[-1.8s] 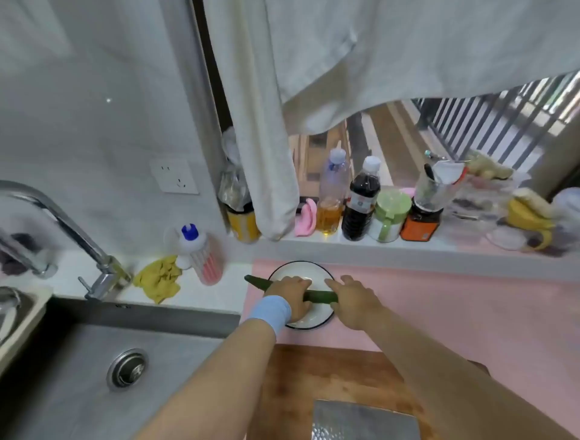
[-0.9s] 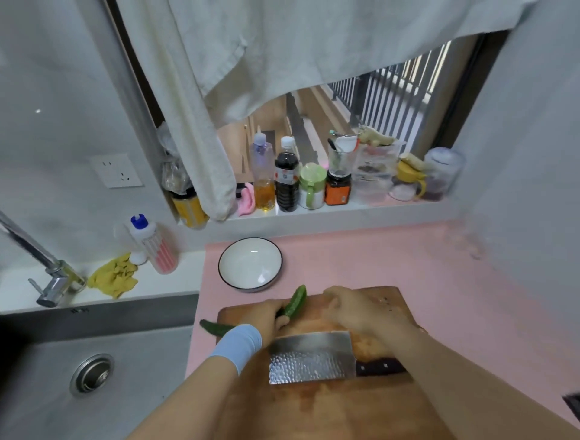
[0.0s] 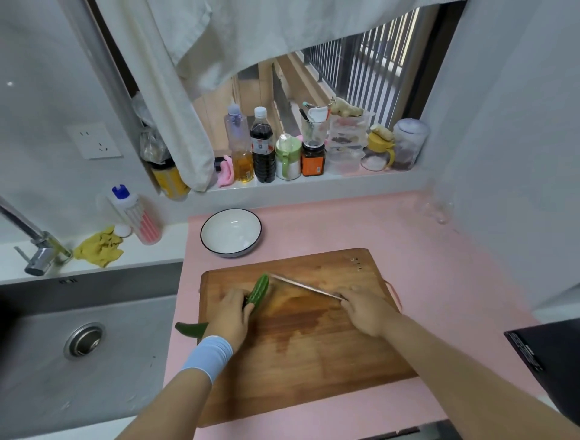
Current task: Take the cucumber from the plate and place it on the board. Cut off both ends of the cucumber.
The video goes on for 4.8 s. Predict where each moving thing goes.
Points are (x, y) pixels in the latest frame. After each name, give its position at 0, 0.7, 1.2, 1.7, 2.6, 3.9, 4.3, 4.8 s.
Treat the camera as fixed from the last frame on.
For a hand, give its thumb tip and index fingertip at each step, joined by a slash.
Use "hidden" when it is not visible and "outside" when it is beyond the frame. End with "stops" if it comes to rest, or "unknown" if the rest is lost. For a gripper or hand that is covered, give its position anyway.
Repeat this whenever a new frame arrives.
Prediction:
long green cucumber: (231, 319) (257, 330) (257, 330) (256, 331) (258, 328) (252, 329) (259, 331) (281, 321)
steel cleaver with dark handle: (310, 289) (299, 294) (298, 291) (303, 298) (306, 276) (277, 271) (287, 263) (315, 263)
left hand: (249, 300)/(251, 299) (302, 320)/(301, 311) (301, 315)/(304, 310) (301, 315)/(305, 309) (302, 310)/(302, 306) (228, 287)/(219, 282) (259, 339)/(258, 322) (292, 317)/(282, 308)
right hand: (342, 300)/(332, 290) (332, 309)/(325, 307) (332, 307)/(326, 307) (338, 311)/(336, 316) (341, 291)/(340, 303) (295, 283)/(286, 291) (303, 281)/(303, 291) (338, 281)/(330, 281)

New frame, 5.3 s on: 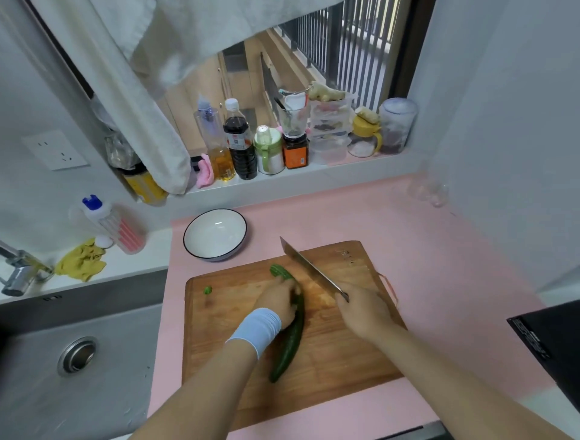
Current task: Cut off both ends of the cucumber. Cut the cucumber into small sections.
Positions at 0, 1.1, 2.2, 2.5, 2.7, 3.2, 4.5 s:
long green cucumber: (295, 322) (263, 325) (267, 327) (266, 326) (266, 324) (261, 339) (263, 327)
steel cleaver with dark handle: (314, 270) (306, 266) (297, 274) (298, 271) (305, 261) (311, 250) (296, 263)
small dark cucumber end tip: hidden hidden hidden hidden hidden (300, 280) (211, 291)
left hand: (291, 304)/(298, 292) (284, 311)/(276, 300) (292, 299)/(293, 294) (293, 299)/(295, 293) (300, 297)/(297, 285) (300, 281)/(299, 281) (280, 307)/(278, 297)
right hand: (340, 292)/(338, 304) (331, 284)/(321, 280) (315, 297)/(311, 305) (317, 295)/(310, 303) (326, 281)/(318, 293) (334, 271)/(331, 287) (320, 284)/(314, 290)

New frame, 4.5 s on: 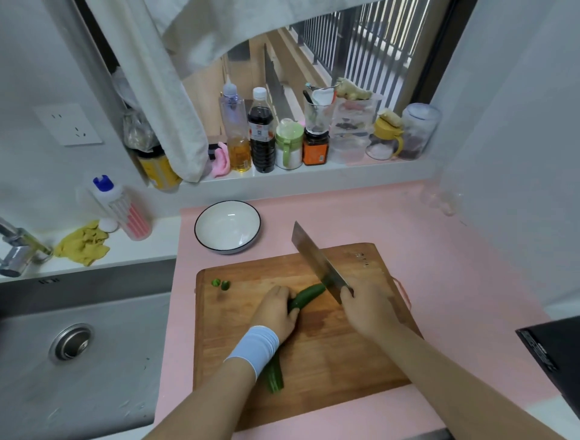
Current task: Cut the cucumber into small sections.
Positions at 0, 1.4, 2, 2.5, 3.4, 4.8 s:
long green cucumber: (279, 325) (285, 320) (277, 315) (276, 318) (274, 317) (265, 318)
steel cleaver with dark handle: (319, 262) (306, 282) (307, 276) (285, 289) (288, 295) (264, 311)
left hand: (297, 306)/(294, 295) (294, 310)/(296, 303) (286, 316)/(284, 303) (279, 317)/(278, 311) (280, 316)/(278, 309) (257, 335)/(254, 327)
right hand: (343, 286)/(336, 291) (331, 308)/(325, 308) (330, 299)/(322, 303) (313, 313)/(306, 311) (316, 319)/(313, 327) (295, 335)/(292, 340)

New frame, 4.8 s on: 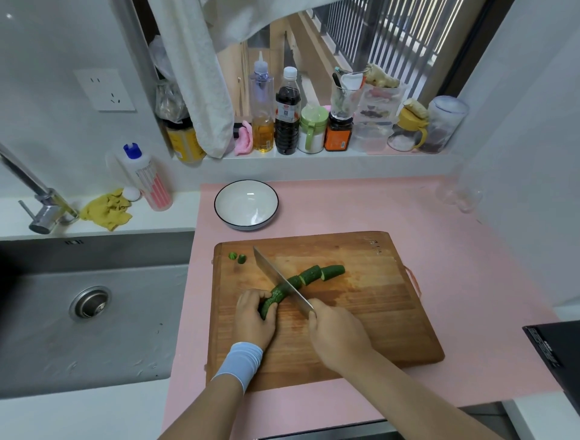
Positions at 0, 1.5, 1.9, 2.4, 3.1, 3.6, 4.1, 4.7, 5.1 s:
steel cleaver with dark handle: (283, 282) (275, 276) (259, 293) (257, 296) (265, 282) (353, 247) (371, 251) (355, 256) (350, 252)
tapered cucumber half-section: (333, 271) (333, 271) (333, 271) (333, 271) (333, 271) (337, 271) (349, 283) stops
left hand: (271, 307)/(270, 299) (259, 322)/(252, 315) (251, 326)/(248, 322) (250, 325)/(248, 320) (251, 313)/(248, 302) (335, 274)/(330, 261) (337, 284)/(353, 271) (344, 288)/(349, 284) (343, 291)/(349, 283)
right hand: (312, 307)/(308, 312) (303, 303)/(297, 306) (287, 320)/(284, 324) (286, 323)/(285, 331) (291, 303)/(286, 310) (373, 271)/(369, 284) (389, 273)/(384, 285) (379, 277)/(373, 288) (375, 274)/(370, 285)

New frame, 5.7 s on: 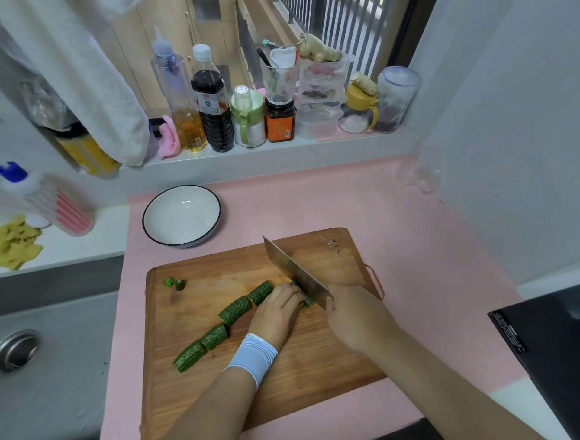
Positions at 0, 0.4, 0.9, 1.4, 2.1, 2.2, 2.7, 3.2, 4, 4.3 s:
steel cleaver with dark handle: (297, 272) (299, 274) (301, 281) (300, 276) (312, 230) (308, 231) (307, 227) (300, 224) (288, 227) (286, 238)
tapered cucumber half-section: (303, 294) (303, 294) (301, 294) (303, 294) (286, 266) (265, 264) (248, 262) stops
tapered cucumber half-section: hidden hidden hidden hidden (311, 284) (311, 284) (314, 285) (286, 253) (284, 254) (280, 257)
left hand: (300, 302)/(302, 297) (300, 301)/(303, 296) (300, 303)/(302, 298) (300, 302)/(304, 297) (271, 275)/(282, 263) (258, 267)/(265, 255) (303, 292)/(313, 273) (284, 249)/(283, 245) (282, 255)/(280, 247) (265, 268)/(258, 264)
right hand: (327, 295)/(325, 306) (333, 296)/(327, 300) (329, 305)/(328, 315) (327, 302)/(326, 313) (337, 254)/(331, 266) (333, 255)/(330, 268) (332, 248)/(330, 261) (326, 244)/(323, 259) (311, 247)/(305, 259) (314, 259)/(315, 277)

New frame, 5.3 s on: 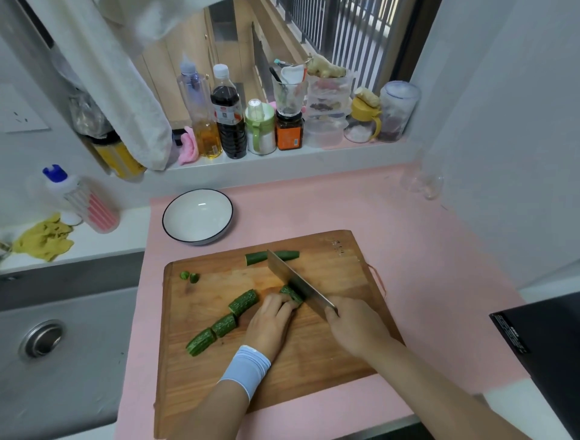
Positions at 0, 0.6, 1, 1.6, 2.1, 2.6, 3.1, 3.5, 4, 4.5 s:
steel cleaver with dark handle: (302, 285) (297, 282) (292, 278) (296, 284) (295, 285) (294, 288) (288, 284) (294, 274) (298, 238) (259, 225)
left hand: (290, 314)/(294, 305) (290, 311)/(294, 301) (291, 310)/(294, 303) (291, 305)/(294, 302) (291, 304)/(292, 302) (291, 305)/(292, 302) (290, 305)/(291, 301) (291, 307)/(294, 301) (285, 294)/(289, 286) (225, 262)/(226, 253)
right hand: (329, 305)/(329, 321) (323, 304)/(322, 318) (319, 301)/(316, 312) (322, 304)/(320, 313) (325, 304)/(323, 312) (322, 309)/(322, 320) (314, 307)/(311, 316) (320, 291)/(320, 308) (321, 261)/(323, 278) (283, 245)/(282, 260)

